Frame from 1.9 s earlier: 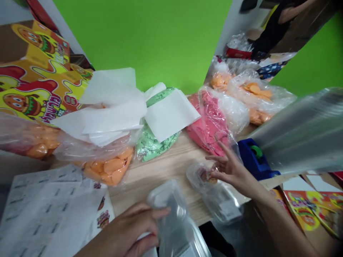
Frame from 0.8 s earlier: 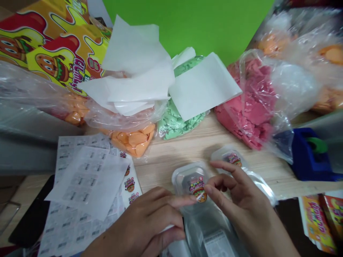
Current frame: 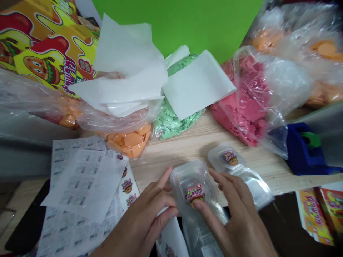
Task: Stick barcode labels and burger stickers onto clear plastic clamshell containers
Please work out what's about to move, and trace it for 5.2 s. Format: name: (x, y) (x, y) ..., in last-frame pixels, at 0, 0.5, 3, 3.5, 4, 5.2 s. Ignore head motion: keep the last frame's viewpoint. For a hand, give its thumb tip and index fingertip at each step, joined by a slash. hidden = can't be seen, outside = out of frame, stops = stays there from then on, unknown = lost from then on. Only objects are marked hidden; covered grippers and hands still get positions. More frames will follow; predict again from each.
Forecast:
clear plastic clamshell container: (199, 207) (239, 178) (223, 162) stops
clear plastic clamshell container: hidden (204, 218) (204, 218) (204, 218) (194, 212) (198, 197)
burger sticker sheet: (170, 239) (156, 241) hidden (137, 218) (129, 182) (129, 182)
burger sticker: (195, 195) (227, 158) (231, 157) (231, 157) (231, 157) hidden
burger sticker: hidden hidden outside (237, 208) (193, 188) (200, 215)
burger sticker: hidden hidden hidden hidden (189, 147) (232, 154)
left hand: (174, 212)/(177, 221) (140, 191)/(145, 204) (149, 225)/(141, 244) (131, 183)/(133, 190) (188, 213)/(168, 168) (193, 213)/(188, 196)
right hand: (199, 203)/(207, 175) (236, 158)/(236, 149) unknown

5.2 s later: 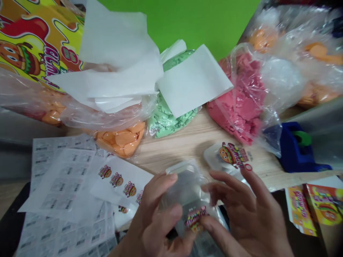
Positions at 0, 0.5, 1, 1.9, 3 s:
clear plastic clamshell container: (193, 200) (235, 177) (236, 172) (236, 172) hidden
clear plastic clamshell container: hidden (202, 215) (189, 214) (185, 217) (194, 232)
burger sticker sheet: (121, 182) (121, 182) (121, 182) (121, 182) (98, 236)
burger sticker: (196, 219) (227, 158) (226, 158) (226, 158) hidden
burger sticker: (234, 155) (242, 134) (182, 189) (195, 238) (208, 197)
left hand: (188, 216)/(182, 200) (188, 201)/(176, 165) (193, 207)/(175, 169) (199, 226)/(197, 202) (55, 245)/(81, 233)
right hand: (211, 216)/(248, 172) (236, 160)/(244, 140) (193, 175)/(195, 186) (209, 209)/(213, 175) (63, 235)/(50, 223)

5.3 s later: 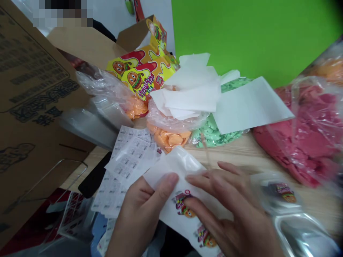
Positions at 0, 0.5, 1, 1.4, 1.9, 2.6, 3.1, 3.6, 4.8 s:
clear plastic clamshell container: (232, 194) (232, 194) (232, 194) (242, 209) (238, 196) (298, 216) (298, 198) (298, 198) hidden
clear plastic clamshell container: hidden hidden hidden hidden hidden (244, 216) (244, 218) (242, 217) (313, 233)
burger sticker sheet: (180, 193) (184, 189) (192, 241) (226, 255) (219, 227) (225, 234) (224, 245) (224, 241) hidden
burger sticker: (185, 204) (184, 202) (241, 191) (235, 192) (232, 193) (286, 190) (286, 181) (286, 181) hidden
burger sticker: (206, 148) (211, 155) (261, 146) (249, 152) (261, 166) (247, 180) (237, 190) (236, 192) (307, 207)
left hand: (182, 174)/(182, 181) (181, 166)/(184, 167) (189, 241)/(193, 248) (209, 232)/(215, 247) (210, 209)/(217, 213) (210, 212)/(224, 230) (211, 223)/(216, 239) (220, 224)/(219, 235) unknown
right hand: (201, 198)/(208, 175) (203, 203)/(214, 170) (251, 179)/(265, 155) (244, 184)/(253, 162) (239, 201)/(264, 176) (298, 190)/(324, 165) (249, 192)/(254, 181) (246, 187)/(243, 165) (305, 193)/(302, 174)

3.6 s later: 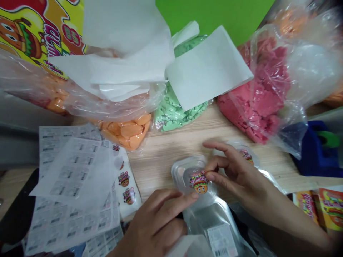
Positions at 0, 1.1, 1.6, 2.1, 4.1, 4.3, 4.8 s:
clear plastic clamshell container: (206, 207) (268, 199) (268, 202) stops
burger sticker sheet: (188, 247) hidden (148, 198) (137, 193) (150, 168) (141, 168) (114, 116)
burger sticker: (199, 182) (264, 173) (244, 160) stops
burger sticker: hidden hidden (141, 252) outside (163, 247) (166, 237) (207, 196)
burger sticker: hidden hidden outside outside hidden (175, 194) (229, 151)
right hand: (209, 172)/(205, 147) (262, 162)/(259, 139) (195, 254)/(189, 195) (179, 222)/(173, 197) unknown

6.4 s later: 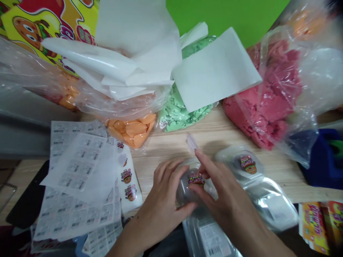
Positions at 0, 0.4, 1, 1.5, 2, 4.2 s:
clear plastic clamshell container: (203, 208) (203, 207) (255, 191) (262, 184) (262, 184) hidden
clear plastic clamshell container: hidden hidden (208, 210) (206, 209) (204, 209) (262, 199)
burger sticker sheet: (127, 178) (127, 178) (127, 178) (127, 178) (127, 178) (116, 187)
burger sticker: (196, 178) (204, 200) (245, 164) (248, 165) (248, 165) hidden
burger sticker: (191, 143) (220, 148) (208, 168) (197, 187) (195, 185) (249, 167)
left hand: (188, 199)/(191, 168) (189, 203)/(205, 199) (190, 195)/(187, 164) (194, 199)/(182, 162) (195, 200)/(184, 162) (132, 208)/(135, 195)
right hand: (197, 179)/(197, 150) (215, 192)/(230, 159) (261, 151)/(275, 129) (207, 181)/(211, 152) (205, 179)/(202, 146) (205, 199)/(194, 186)

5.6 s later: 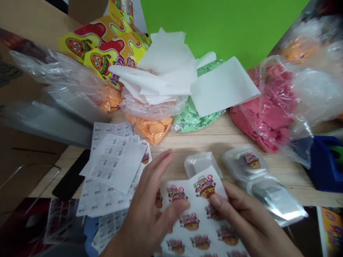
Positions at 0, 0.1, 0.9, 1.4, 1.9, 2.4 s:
burger sticker sheet: (196, 218) (199, 226) (220, 229) (211, 213) (206, 202) (203, 199)
burger sticker: (205, 187) (209, 196) hidden hidden hidden (207, 168)
left hand: (188, 201)/(178, 163) (193, 193)/(193, 194) (198, 205)/(218, 216) unknown
right hand: (209, 198)/(194, 194) (216, 211)/(208, 208) (218, 213)/(209, 203) unknown

